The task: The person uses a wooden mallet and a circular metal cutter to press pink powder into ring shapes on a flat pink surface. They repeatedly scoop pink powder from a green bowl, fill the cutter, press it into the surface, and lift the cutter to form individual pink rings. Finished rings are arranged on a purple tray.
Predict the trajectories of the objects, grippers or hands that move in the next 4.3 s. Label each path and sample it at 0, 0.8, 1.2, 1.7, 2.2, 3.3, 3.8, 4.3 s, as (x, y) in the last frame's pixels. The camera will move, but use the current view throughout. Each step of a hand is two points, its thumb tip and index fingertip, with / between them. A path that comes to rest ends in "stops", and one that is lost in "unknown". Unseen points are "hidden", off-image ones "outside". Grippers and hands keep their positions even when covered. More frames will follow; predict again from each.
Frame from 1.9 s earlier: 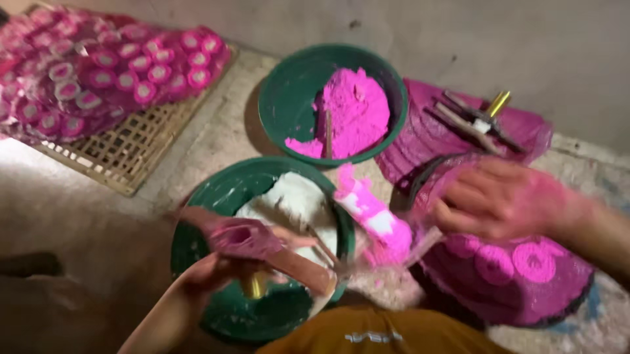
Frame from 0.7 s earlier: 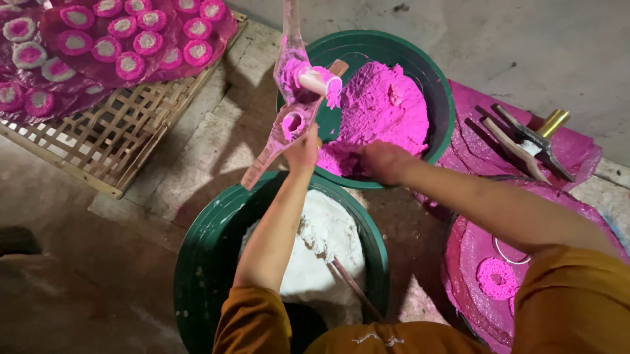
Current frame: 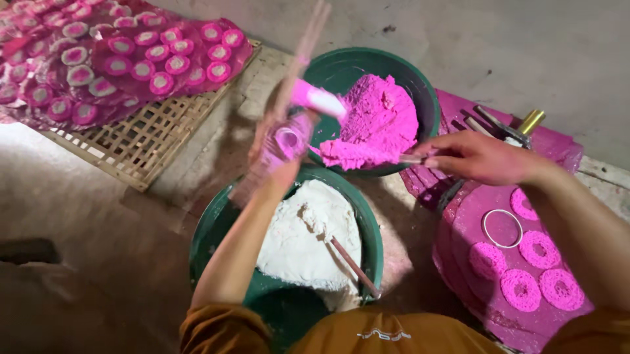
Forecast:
wooden dough press with pink plunger: (292, 123) (341, 223) (303, 196) (314, 157) (268, 102) outside outside outside
wooden spatula coated in pink dough: (399, 158) (452, 226) (430, 213) (379, 178) (388, 136) (403, 123) stops
left hand: (300, 132)/(288, 116) (341, 239)/(338, 202) (326, 204)/(306, 182) (328, 184)/(315, 158) (284, 132)/(280, 126) outside (502, 205)/(487, 187) (473, 279)/(463, 254)
right hand: (426, 165)/(407, 158) (431, 264)/(410, 245) (461, 252)/(432, 213) (399, 215)/(392, 193) (410, 157)/(398, 139) outside outside outside

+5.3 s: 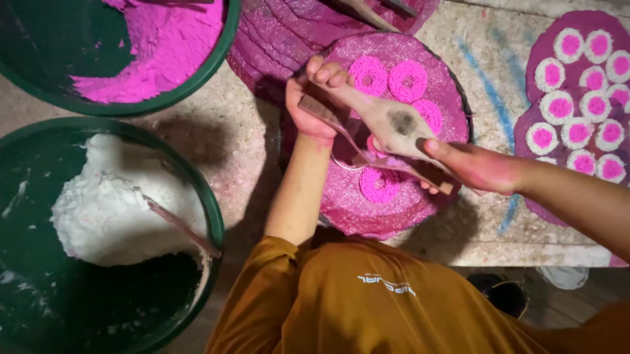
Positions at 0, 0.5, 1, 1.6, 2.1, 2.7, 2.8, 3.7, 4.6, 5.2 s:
wooden dough press with pink plunger: (386, 133) (381, 127) (366, 121) (510, 122) (540, 169) (547, 178) (547, 181) (543, 178) (538, 183) (534, 185)
thin metal ring cutter: (349, 152) (349, 152) (349, 152) (357, 150) (367, 153) stops
left hand: (298, 76)/(311, 70) (297, 76)/(311, 70) (278, 52)/(298, 56) (371, 150)/(373, 105) (359, 177)/(376, 125) (371, 174)/(387, 154) (376, 169)/(383, 159) (365, 179)/(363, 124) (380, 170)/(392, 148) (374, 166)/(383, 134)
right hand: (430, 142)/(416, 175) (418, 139)/(423, 177) (395, 141)/(398, 162) (551, 163)/(504, 164) (562, 219)/(498, 189) (562, 231)/(496, 194) (561, 232)/(499, 195) (554, 229)/(493, 193) (551, 228)/(489, 196) (547, 231)/(488, 200)

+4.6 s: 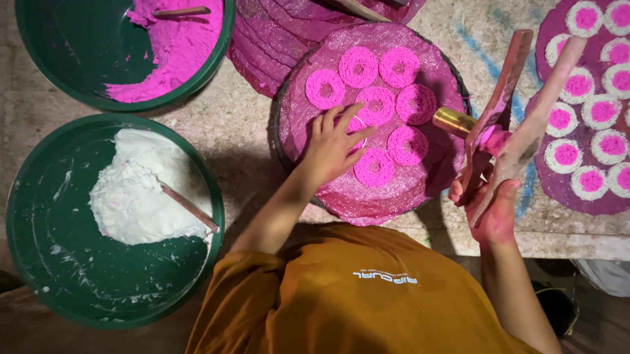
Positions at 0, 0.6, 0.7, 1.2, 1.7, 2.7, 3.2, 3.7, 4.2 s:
wooden dough press with pink plunger: (498, 138) (496, 141) (497, 141) (500, 139) (421, 89) (226, 72) (242, 91) stops
wooden dough press with white plunger: (366, 9) (366, 9) (366, 9) (366, 9) (366, 9) (366, 9) outside (359, 60) (364, 116)
thin metal ring cutter: (348, 136) (344, 137) (345, 135) (334, 126) (253, 213) (270, 220) hidden hidden hidden
round tray covered in pink mesh: (372, 122) (372, 122) (372, 122) (372, 122) (372, 122) (372, 122) (360, 128) (370, 136) (370, 136)
left hand: (363, 151)/(372, 129) (355, 147)/(358, 115) (352, 157)/(347, 110) (344, 156)/(319, 97) (271, 234)/(234, 178) (274, 224)/(259, 193) (296, 193)/(270, 166) (234, 92)/(269, 56) (278, 60)/(297, 75)
right hand: (522, 184)/(468, 164) (521, 189)/(469, 169) (522, 190)/(469, 167) (523, 186)/(474, 166) (431, 137)/(429, 116) (251, 83)/(245, 80) (342, 14)/outside (415, 73)/(407, 110) (407, 124)/(418, 157)

